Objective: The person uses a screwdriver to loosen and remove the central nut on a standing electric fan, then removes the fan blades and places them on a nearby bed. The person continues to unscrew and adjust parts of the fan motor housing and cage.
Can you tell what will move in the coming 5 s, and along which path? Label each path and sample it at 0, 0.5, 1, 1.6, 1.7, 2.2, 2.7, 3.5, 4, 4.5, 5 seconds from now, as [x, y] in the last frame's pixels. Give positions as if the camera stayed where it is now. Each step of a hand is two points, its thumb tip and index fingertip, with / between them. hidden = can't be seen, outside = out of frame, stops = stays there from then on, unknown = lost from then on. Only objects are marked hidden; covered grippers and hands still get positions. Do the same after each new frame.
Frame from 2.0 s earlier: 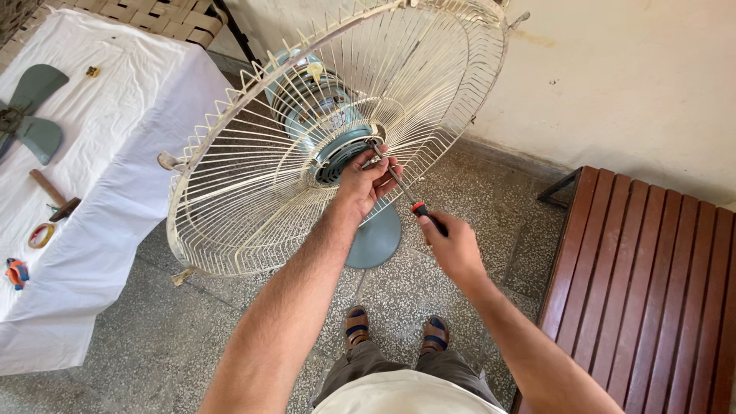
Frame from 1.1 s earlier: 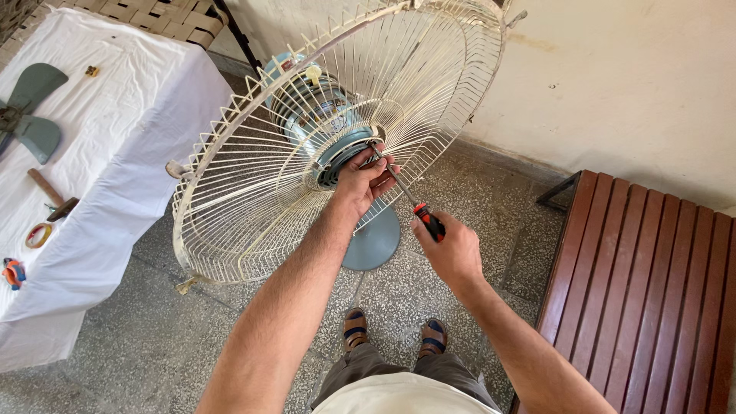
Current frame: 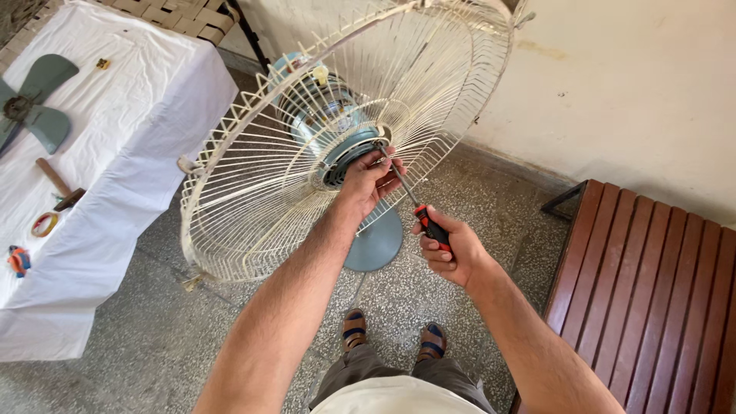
right hand: [432, 207]/[418, 230] [436, 204]/[416, 226] [426, 217]/[426, 219] [425, 207]/[416, 227] [430, 204]/[415, 226] [419, 208]/[418, 229] [420, 216]/[434, 215] [418, 214]/[413, 226] [421, 206]/[414, 227] [423, 204]/[406, 226] [428, 201]/[415, 221]

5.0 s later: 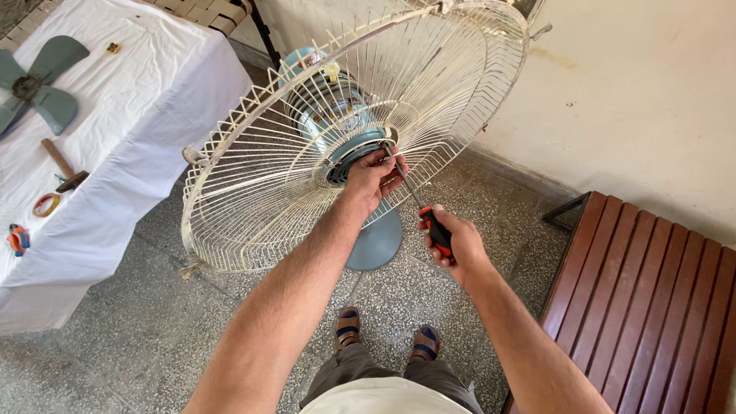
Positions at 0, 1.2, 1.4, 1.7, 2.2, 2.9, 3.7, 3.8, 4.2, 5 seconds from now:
right hand: [437, 207]/[421, 226] [431, 210]/[422, 227] [427, 215]/[436, 225] [435, 208]/[417, 232] [430, 211]/[425, 227] [429, 213]/[424, 216] [430, 211]/[435, 219] [425, 208]/[436, 217] [427, 203]/[418, 226] [422, 217]/[433, 223]

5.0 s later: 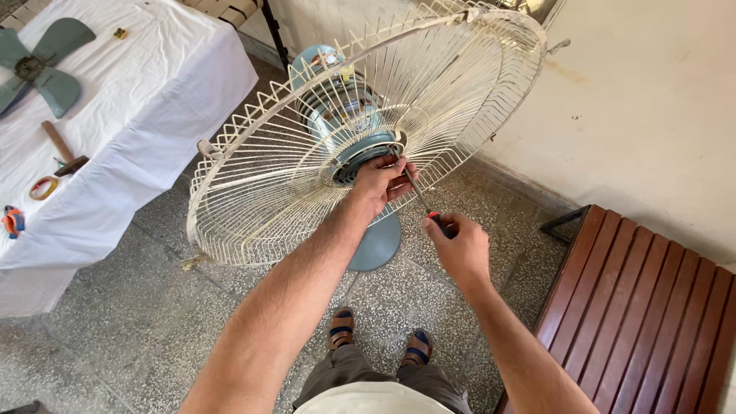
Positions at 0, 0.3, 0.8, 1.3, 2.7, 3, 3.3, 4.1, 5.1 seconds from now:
red and black screwdriver: [430, 213] [423, 216] [429, 212] [420, 213] outside outside outside [554, 50] [581, 21]
cream wire fan guard with clips: [366, 139] [366, 139] [366, 139] [366, 139] [349, 126] [354, 127] [351, 130] [368, 132] [375, 123]
left hand: [402, 161]/[406, 162] [398, 160]/[404, 159] [397, 160]/[404, 158] [397, 158]/[404, 155] [270, 68]/[266, 33] [267, 71]/[264, 41] [255, 67]/[258, 42] [207, 150]/[174, 126] [174, 73]/[196, 65]
right hand: [427, 222]/[437, 229] [437, 215]/[424, 237] [427, 219]/[438, 226] [424, 212]/[416, 229] outside outside outside [510, 58]/[544, 20] [537, 30]/[534, 38]

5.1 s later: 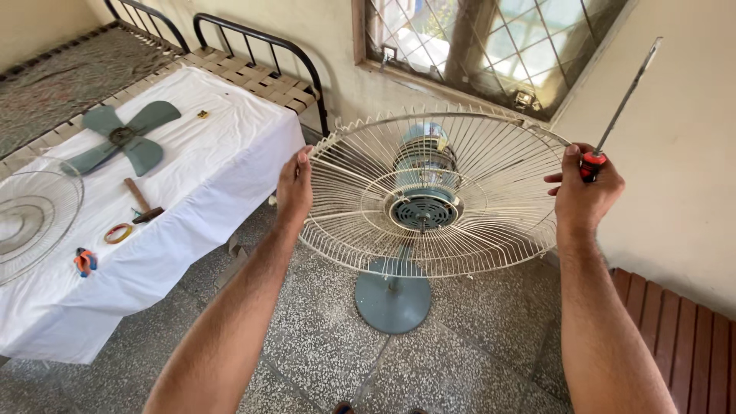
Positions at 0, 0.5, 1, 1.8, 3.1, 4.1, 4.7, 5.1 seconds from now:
red and black screwdriver: [601, 144] [608, 141] [493, 187] [203, 176] [222, 54] [244, 80] [263, 125] [310, 151]
small yellow knob: [202, 114] [202, 114] [202, 114] [202, 114] [202, 114] [244, 98] [276, 129] [325, 155]
left hand: [302, 154]/[308, 147] [313, 179]/[314, 171] [282, 216]/[270, 198] [24, 257]/[47, 245] [190, 66]/[184, 64] [228, 79]/[232, 73] [250, 113]/[264, 107] [306, 136]/[313, 134]
right hand: [570, 146]/[567, 150] [576, 144]/[575, 143] [472, 194]/[475, 204] [190, 189]/[207, 211] [212, 56]/[218, 64] [232, 76]/[238, 81] [251, 112]/[271, 120] [306, 136]/[316, 145]

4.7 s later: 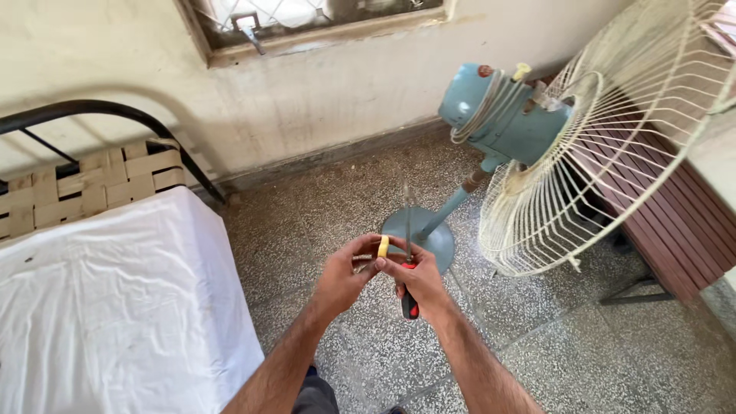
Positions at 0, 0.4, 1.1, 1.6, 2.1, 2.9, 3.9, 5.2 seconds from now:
red and black screwdriver: [409, 255] [446, 224] [445, 190] [454, 200] stops
small yellow knob: [383, 246] [416, 225] [438, 218] [456, 220] [467, 219] hidden hidden [473, 213]
left hand: [383, 262]/[382, 238] [416, 216]/[422, 206] [435, 171]/[451, 164] [460, 188]/[469, 188] [466, 188]/[475, 187] [467, 189]/[475, 189] [465, 190]/[473, 189] [471, 179]/[473, 183]
right hand: [380, 261]/[384, 242] [424, 216]/[426, 214] [441, 170]/[447, 177] [457, 184]/[465, 193] [461, 183]/[468, 192] [464, 184]/[468, 191] [465, 186]/[462, 188] [473, 187]/[469, 192]

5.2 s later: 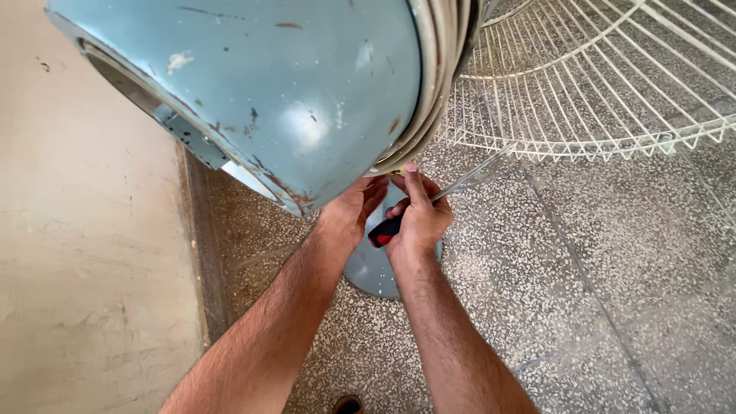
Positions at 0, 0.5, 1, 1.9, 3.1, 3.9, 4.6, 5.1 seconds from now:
left hand: [378, 163]/[376, 162] [361, 160]/[348, 155] [334, 163]/[345, 159] [325, 165]/[344, 163] [315, 157]/[343, 148] [308, 160]/[331, 151] [312, 163]/[329, 153] [310, 153]/[338, 145]
right hand: [411, 165]/[408, 175] [405, 170]/[397, 178] [412, 167]/[411, 179] [414, 166]/[416, 188] stops

